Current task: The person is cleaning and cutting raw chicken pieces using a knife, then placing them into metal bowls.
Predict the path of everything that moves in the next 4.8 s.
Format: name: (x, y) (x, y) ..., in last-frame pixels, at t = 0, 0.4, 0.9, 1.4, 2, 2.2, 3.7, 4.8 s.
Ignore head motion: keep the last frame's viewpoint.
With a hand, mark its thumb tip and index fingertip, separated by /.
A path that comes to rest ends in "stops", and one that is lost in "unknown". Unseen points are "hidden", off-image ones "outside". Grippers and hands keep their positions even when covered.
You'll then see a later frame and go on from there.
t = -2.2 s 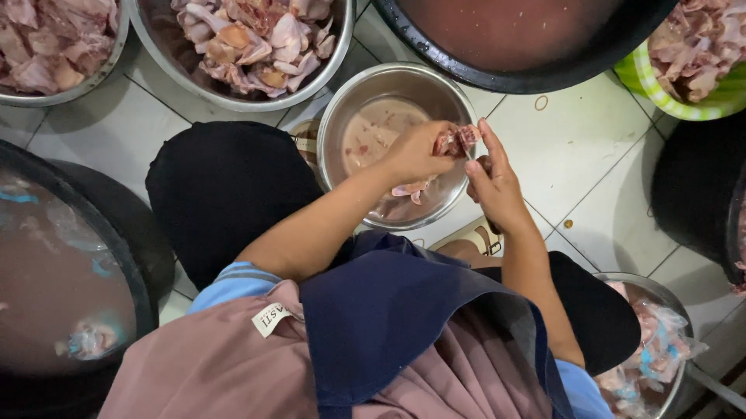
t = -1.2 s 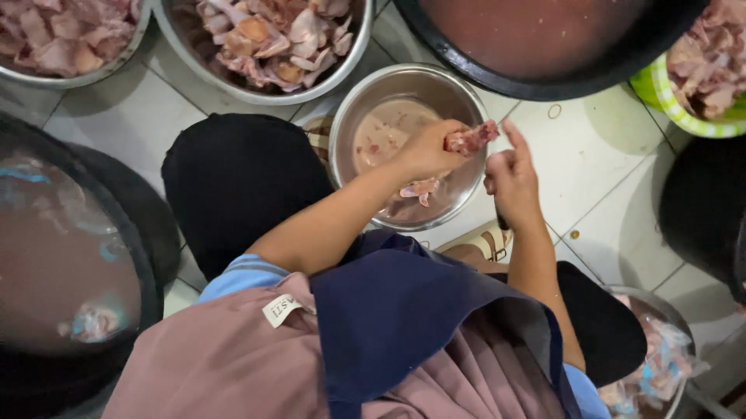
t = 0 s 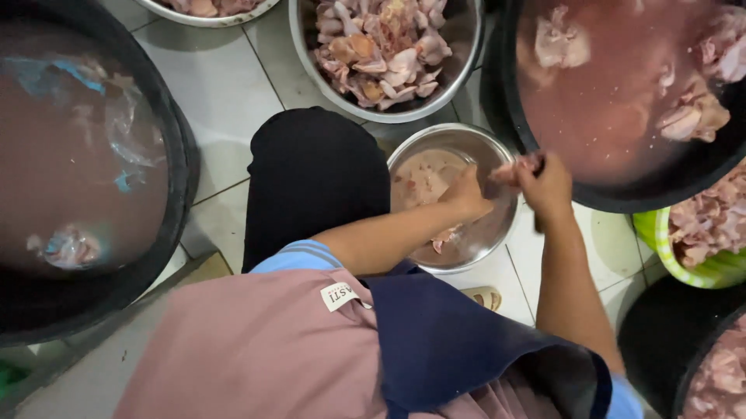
wooden-handled knife: (539, 198) (527, 76) hidden hidden (501, 207) (499, 241) (505, 239) (541, 266)
chicken piece with pale skin: hidden hidden hidden (469, 205) (489, 198) (483, 204) (506, 216) (521, 209)
left hand: (489, 205)/(478, 171) (489, 209)/(479, 173) (487, 179)/(476, 154) (484, 180)/(474, 158) (500, 184)/(488, 195) (509, 203)/(497, 206) (536, 219)/(524, 204) (507, 240)/(519, 202)
right hand: (515, 163)/(534, 160) (493, 21)/(504, 10) (453, 216)/(459, 214) (418, 220)/(429, 210) (490, 218)/(505, 195) (493, 235)/(493, 218) (510, 215)/(513, 206) (560, 242)/(559, 217)

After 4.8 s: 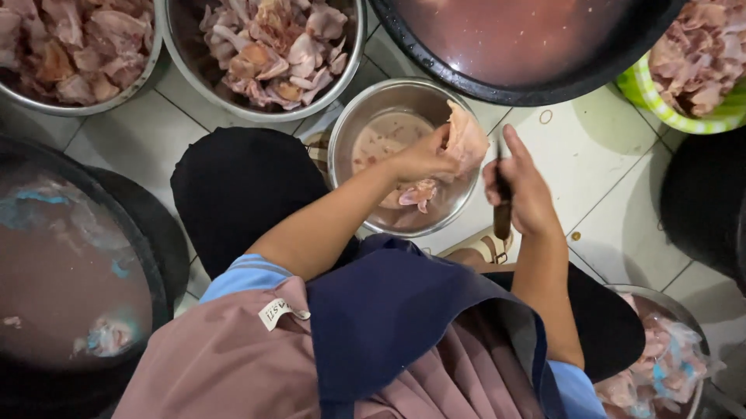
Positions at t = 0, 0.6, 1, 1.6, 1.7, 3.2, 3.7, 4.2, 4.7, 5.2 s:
wooden-handled knife: (501, 189) (506, 170) (497, 175) (508, 166) (508, 166) (477, 169) (487, 164) (487, 170) (401, 115) (414, 119)
chicken piece with pale skin: (464, 140) (463, 137) (457, 137) (455, 131) (451, 129) (474, 140) (473, 133) (473, 143) (367, 75) hidden
left hand: (460, 177)/(462, 133) (448, 164)/(459, 132) (452, 156)/(458, 127) (449, 152)/(456, 124) (450, 143)/(453, 118) (459, 162)/(473, 126) (449, 149)/(445, 130) (422, 190)/(423, 178) (414, 216)/(418, 175) (408, 205)/(404, 179)
right hand: (506, 157)/(502, 131) (520, 141)/(506, 125) (506, 144)/(495, 127) (523, 137)/(517, 118) (524, 138)/(518, 119) (485, 139)/(479, 140) (488, 142)/(487, 147) (485, 147)/(493, 146) (380, 88)/(395, 59) (389, 88)/(390, 84)

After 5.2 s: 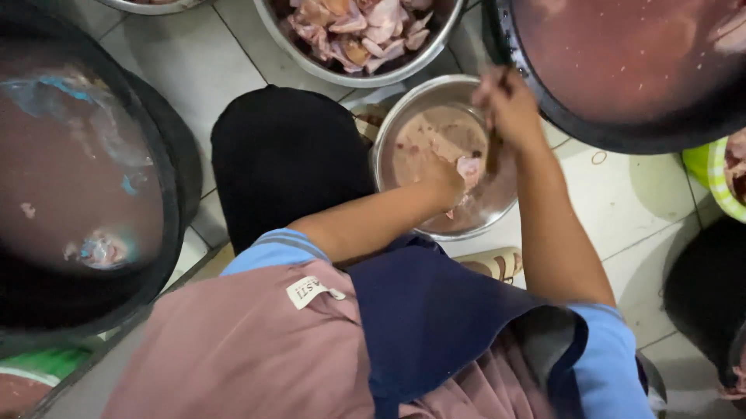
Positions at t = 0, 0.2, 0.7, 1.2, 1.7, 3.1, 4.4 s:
wooden-handled knife: (497, 126) (486, 167) (474, 178) (475, 158) (555, 183) (519, 182) (525, 211)
bony pink chicken piece: (467, 170) (468, 172) (471, 162) (463, 175) (531, 161) (505, 153) (512, 146)
left hand: (455, 210)/(456, 181) (455, 189)/(454, 177) (438, 197)/(432, 194) (448, 193)/(438, 186) (511, 152)/(508, 156) (505, 163)/(508, 142) (508, 153)/(503, 136)
right hand: (484, 85)/(484, 80) (477, 170)/(482, 170) (460, 171)/(472, 154) (458, 170)/(479, 153) (527, 182)/(563, 157) (518, 182)/(529, 153) (523, 184)/(532, 149)

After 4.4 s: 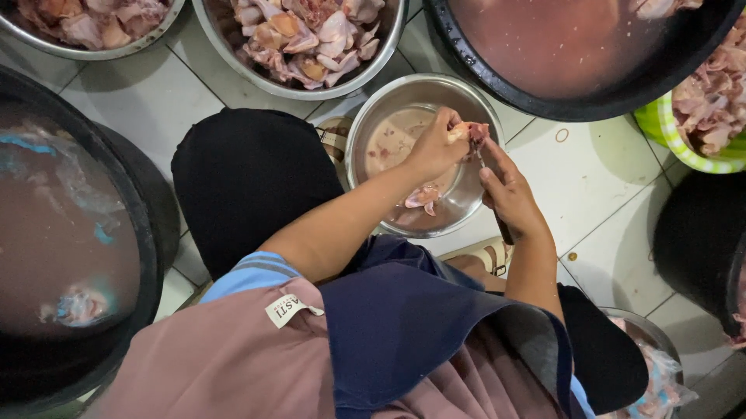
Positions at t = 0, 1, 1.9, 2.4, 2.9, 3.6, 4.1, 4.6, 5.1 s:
wooden-handled knife: (491, 192) (470, 188) (497, 196) (495, 197) (497, 188) (474, 183) (482, 160) (487, 160) (479, 168)
bony pink chicken piece: (469, 135) (464, 144) (464, 142) (465, 150) (467, 152) (460, 156) (461, 134) stops
left hand: (466, 141)/(459, 127) (459, 139)/(451, 133) (464, 141)/(452, 127) (471, 149)/(461, 132) (465, 146)/(456, 135) (451, 153)/(452, 152) (443, 133)/(444, 127) (430, 131)/(438, 125) (448, 136)/(438, 148)
right hand: (484, 166)/(486, 133) (488, 152)/(496, 133) (485, 168)/(488, 136) (493, 163)/(490, 138) (498, 154)/(503, 135) (461, 155)/(464, 150) (473, 128)/(477, 133) (479, 133)/(484, 139) (472, 142)/(477, 147)

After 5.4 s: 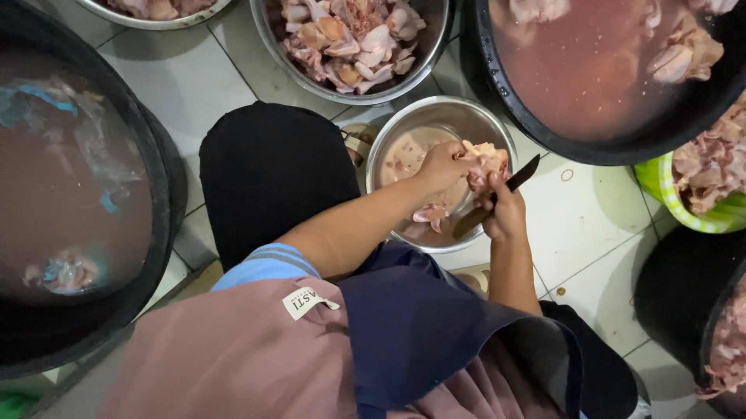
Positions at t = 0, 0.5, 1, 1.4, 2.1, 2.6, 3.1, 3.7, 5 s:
wooden-handled knife: (498, 198) (502, 203) (508, 195) (495, 202) (503, 215) (509, 209) (483, 207) (420, 33) (470, 221)
bony pink chicken piece: (485, 164) (493, 164) (489, 167) (477, 158) (491, 172) (489, 169) (478, 166) outside hidden
left hand: (471, 164)/(468, 157) (476, 153)/(477, 152) (478, 142)/(477, 161) (474, 154)/(471, 151) (488, 163)/(494, 165) (484, 157)/(492, 153) (487, 153)/(493, 155) (463, 166)/(443, 161) unknown
right hand: (492, 174)/(496, 178) (507, 174)/(500, 179) (492, 177)/(513, 170) (474, 190)/(490, 178) (509, 180)/(506, 158) (527, 173)/(520, 156) (477, 179)/(481, 176) (393, 5)/outside (463, 202)/(469, 199)

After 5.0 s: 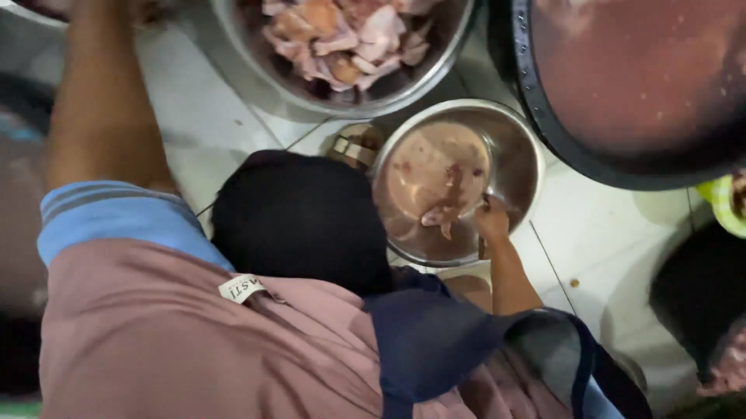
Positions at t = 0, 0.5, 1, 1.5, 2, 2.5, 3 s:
wooden-handled knife: (484, 223) (445, 208) (444, 224) (567, 280) (572, 293) (529, 301) (528, 295)
chicken wing: (441, 218) (436, 216) (436, 235) (544, 260) (545, 275) (521, 225) (521, 248)
right hand: (477, 204)/(484, 197) (437, 220)/(446, 204) (449, 219)/(439, 211) (543, 266)/(555, 254) (565, 279)/(568, 271) (553, 289)/(535, 263) (543, 268)/(535, 250)

